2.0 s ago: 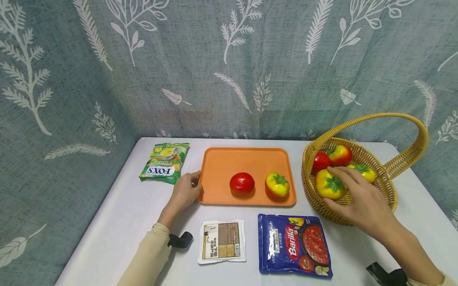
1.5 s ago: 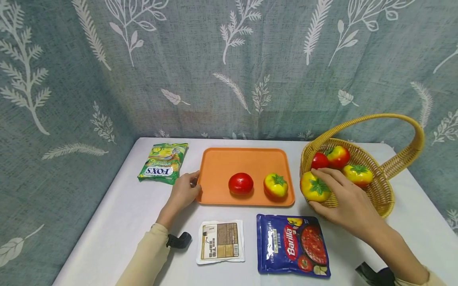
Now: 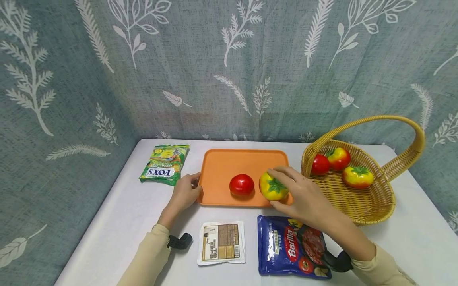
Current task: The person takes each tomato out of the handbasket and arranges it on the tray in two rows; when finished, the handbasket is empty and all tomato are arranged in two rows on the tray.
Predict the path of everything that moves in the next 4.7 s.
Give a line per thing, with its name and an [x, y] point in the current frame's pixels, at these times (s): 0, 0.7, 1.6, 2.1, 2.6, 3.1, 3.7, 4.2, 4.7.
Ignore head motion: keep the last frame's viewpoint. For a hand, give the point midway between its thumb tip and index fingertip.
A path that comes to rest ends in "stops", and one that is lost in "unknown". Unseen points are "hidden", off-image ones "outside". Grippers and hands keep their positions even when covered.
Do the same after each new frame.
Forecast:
yellow-red tomato with green stem: [274, 186] [259, 184] [236, 186] [225, 186] [215, 183] stops
right hand: [262, 187] [247, 186] [224, 187] [214, 186] [206, 182] [202, 181] [203, 186] [204, 186] [206, 179]

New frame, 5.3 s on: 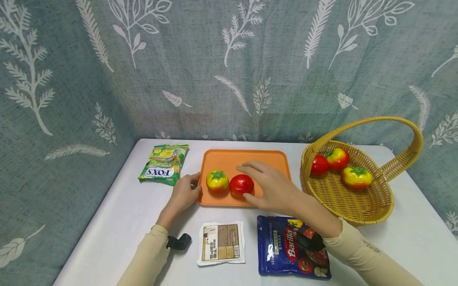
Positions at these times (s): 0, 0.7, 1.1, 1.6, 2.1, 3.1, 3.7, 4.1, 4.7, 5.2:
right hand: [234, 182] [274, 198] [289, 199] [306, 195] [325, 186] [345, 177] [345, 174] [344, 171] [341, 176] [338, 176]

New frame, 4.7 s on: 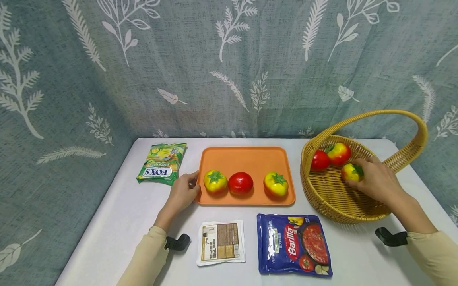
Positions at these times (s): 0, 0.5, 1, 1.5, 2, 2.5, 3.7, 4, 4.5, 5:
yellow-red tomato with green stem: [354, 173] [352, 174] [344, 176] [337, 181] [315, 183] [291, 176] [267, 159] [265, 156] stops
right hand: [342, 172] [339, 173] [332, 177] [325, 181] [302, 183] [279, 176] [255, 158] stops

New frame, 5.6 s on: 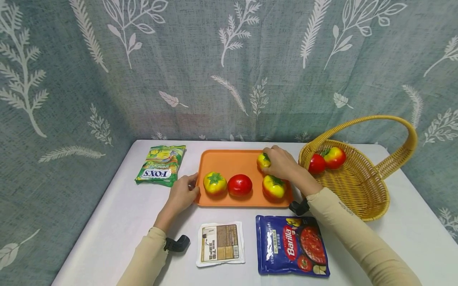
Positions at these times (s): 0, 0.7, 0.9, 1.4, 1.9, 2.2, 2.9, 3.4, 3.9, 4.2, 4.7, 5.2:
right hand: [256, 162] [255, 158] [255, 156] [261, 163] [272, 174] [277, 177] [289, 182] [299, 185] [312, 181] [315, 177] [316, 168] [315, 163]

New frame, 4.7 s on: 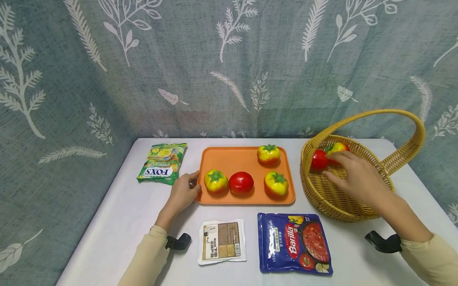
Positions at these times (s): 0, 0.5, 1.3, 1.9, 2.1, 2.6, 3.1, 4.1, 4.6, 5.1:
yellow-red tomato with green stem: [319, 160] [319, 160] [319, 160] [319, 160] [318, 160] [319, 162] [318, 164] [321, 165] [325, 163] [328, 167]
right hand: [319, 166] [318, 160] [315, 149] [309, 150] [307, 150] [308, 156] [308, 164] [308, 165] [311, 163] [314, 165]

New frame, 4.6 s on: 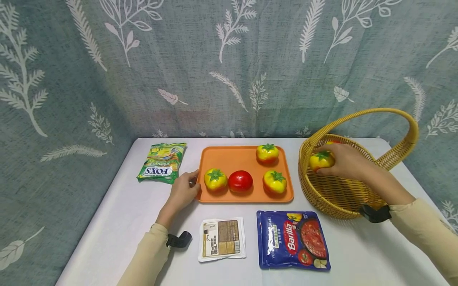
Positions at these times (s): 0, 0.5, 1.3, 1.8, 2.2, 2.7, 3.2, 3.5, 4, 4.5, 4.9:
yellow-red tomato with green stem: [322, 161] [326, 164] [323, 174] [312, 174] [302, 180] [289, 175] [279, 170] [274, 166] [264, 160] [255, 156] [248, 153]
right hand: [308, 162] [312, 163] [312, 174] [301, 174] [291, 181] [279, 176] [269, 171] [263, 167] [253, 161] [244, 156] [237, 153]

